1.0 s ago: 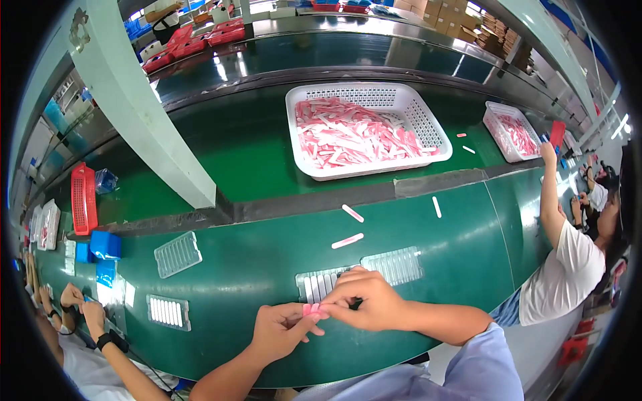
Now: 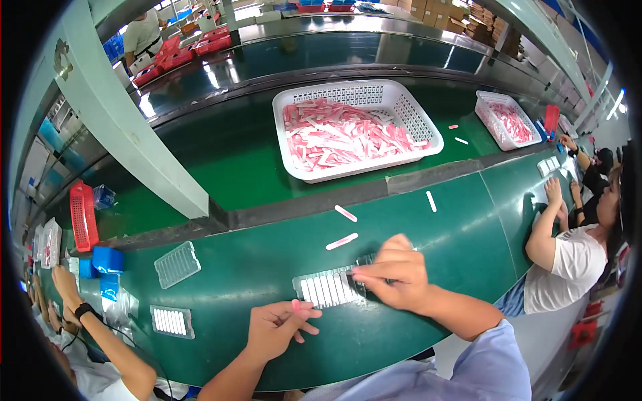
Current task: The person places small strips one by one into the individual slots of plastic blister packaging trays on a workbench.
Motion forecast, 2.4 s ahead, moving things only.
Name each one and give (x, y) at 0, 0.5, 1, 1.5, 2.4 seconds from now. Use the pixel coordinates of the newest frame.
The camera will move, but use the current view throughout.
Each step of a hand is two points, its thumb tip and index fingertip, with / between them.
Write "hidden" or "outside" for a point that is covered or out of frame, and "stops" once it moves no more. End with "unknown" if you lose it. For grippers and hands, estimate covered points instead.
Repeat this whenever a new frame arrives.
pink and white strip: (352, 272) (356, 288) (360, 261) hidden hidden
left hand: (307, 312)/(314, 307) (309, 313)/(315, 307) (306, 315)/(302, 296) (313, 313)/(308, 284) (322, 315)/(304, 278)
right hand: (356, 283)/(357, 280) (357, 297)/(353, 287) (375, 256)/(371, 253) (392, 261)/(393, 258) (373, 273)/(361, 253)

